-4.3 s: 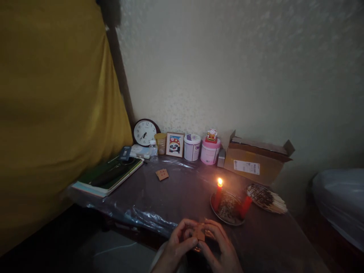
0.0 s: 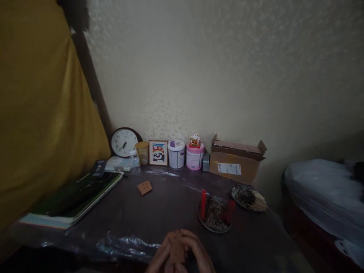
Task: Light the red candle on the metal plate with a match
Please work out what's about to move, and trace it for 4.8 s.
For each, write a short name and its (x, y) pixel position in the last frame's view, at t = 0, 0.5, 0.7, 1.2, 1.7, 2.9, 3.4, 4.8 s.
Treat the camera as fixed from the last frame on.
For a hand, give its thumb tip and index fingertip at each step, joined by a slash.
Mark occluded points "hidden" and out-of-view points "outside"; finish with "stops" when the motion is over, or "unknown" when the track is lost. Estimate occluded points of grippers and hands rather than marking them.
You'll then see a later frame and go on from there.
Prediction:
small brown matchbox: (177, 248) (179, 249) (180, 248) (181, 250) (183, 260) (189, 270) (190, 272) (191, 270)
right hand: (178, 259)/(180, 242) (181, 261)/(180, 243) (181, 258)/(181, 240) (182, 255)/(180, 236) (195, 246)/(192, 244) (198, 254)/(194, 259) (203, 252)/(201, 259) (205, 249)/(204, 245)

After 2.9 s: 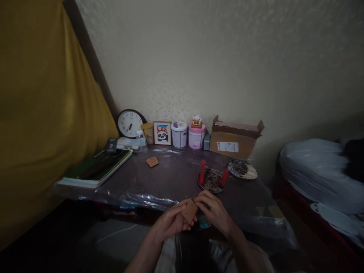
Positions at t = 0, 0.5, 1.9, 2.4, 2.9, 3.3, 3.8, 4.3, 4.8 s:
left hand: (186, 205)/(194, 203) (186, 206)/(195, 201) (187, 209)/(193, 195) (188, 209)/(193, 195) (188, 209)/(193, 195) (187, 208)/(191, 193) (184, 208)/(188, 192) stops
right hand: (197, 202)/(194, 205) (201, 200)/(199, 205) (202, 196)/(202, 195) (201, 197)/(198, 198) (206, 192)/(204, 192) (204, 195)/(202, 195) (195, 209)/(193, 193) (194, 216)/(191, 193) (191, 218)/(190, 193)

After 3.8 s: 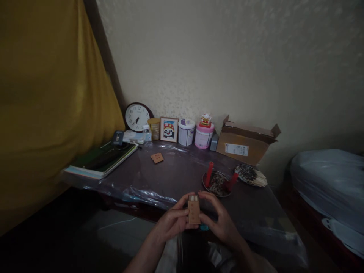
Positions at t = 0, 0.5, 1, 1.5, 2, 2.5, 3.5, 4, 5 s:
wooden match: hidden hidden hidden hidden hidden (209, 197) (215, 204) (206, 207) hidden
left hand: (189, 211)/(193, 194) (189, 211)/(193, 193) (188, 209)/(193, 195) (189, 205)/(194, 197) (192, 213)/(193, 195) (189, 206)/(193, 198) (191, 210)/(194, 205) (195, 213)/(196, 207) (191, 217)/(193, 206)
right hand: (201, 213)/(200, 196) (199, 221)/(198, 196) (196, 222)/(197, 196) (199, 216)/(198, 197) (199, 211)/(200, 194) (215, 197)/(212, 196) (222, 205)/(219, 203) (212, 214)/(208, 208) (208, 215)/(203, 211)

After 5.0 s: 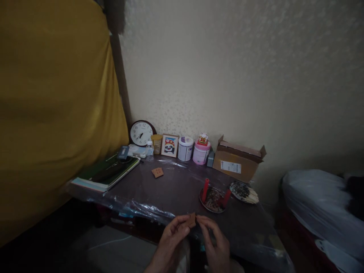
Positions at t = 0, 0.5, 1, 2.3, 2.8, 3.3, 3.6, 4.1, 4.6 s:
small brown matchbox: (191, 221) (190, 220) (190, 219) (190, 214) (187, 212) (185, 217) (181, 216) (177, 219) (178, 219)
wooden match: hidden hidden (195, 216) (197, 211) (206, 206) (209, 205) (211, 206) stops
left hand: (188, 228)/(189, 219) (185, 225)/(188, 218) (184, 222)/(186, 217) (185, 217)/(187, 212) (182, 217)/(185, 212) (179, 218)/(182, 213) (176, 218)/(179, 213) (174, 218)/(178, 214) (174, 220)/(176, 215)
right hand: (202, 227)/(198, 223) (202, 227)/(197, 222) (203, 225)/(197, 220) (203, 220)/(199, 218) (211, 210)/(208, 208) (216, 209)/(214, 210) stops

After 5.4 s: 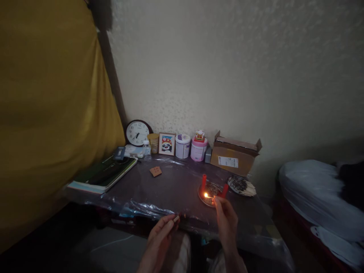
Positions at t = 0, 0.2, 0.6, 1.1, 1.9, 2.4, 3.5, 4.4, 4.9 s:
small brown matchbox: (175, 220) (175, 220) (174, 221) (179, 222) (181, 213) (183, 214) stops
wooden match: (210, 197) (210, 197) (210, 196) (213, 192) (214, 185) (213, 177) (210, 175) stops
left hand: (172, 221)/(176, 217) (172, 221)/(175, 217) (170, 222)/(174, 217) (175, 223)/(179, 220) (178, 215)/(180, 211) stops
right hand: (215, 199)/(214, 201) (216, 199)/(214, 200) (217, 199)/(217, 200) (220, 197)/(220, 197) (219, 191)/(220, 190) (218, 181)/(218, 181) (213, 178)/(213, 179) stops

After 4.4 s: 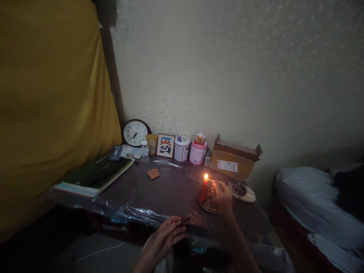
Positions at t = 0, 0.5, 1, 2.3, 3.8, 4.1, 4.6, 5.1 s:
wooden match: (210, 180) (210, 180) (210, 180) (227, 185) (257, 197) (253, 197) hidden hidden
right hand: (214, 182)/(212, 183) (214, 182)/(213, 183) (215, 182)/(213, 183) (225, 184)/(222, 189) (262, 199)/(260, 201) (258, 198)/(255, 199) (263, 201)/(260, 200) (194, 222)/(193, 218)

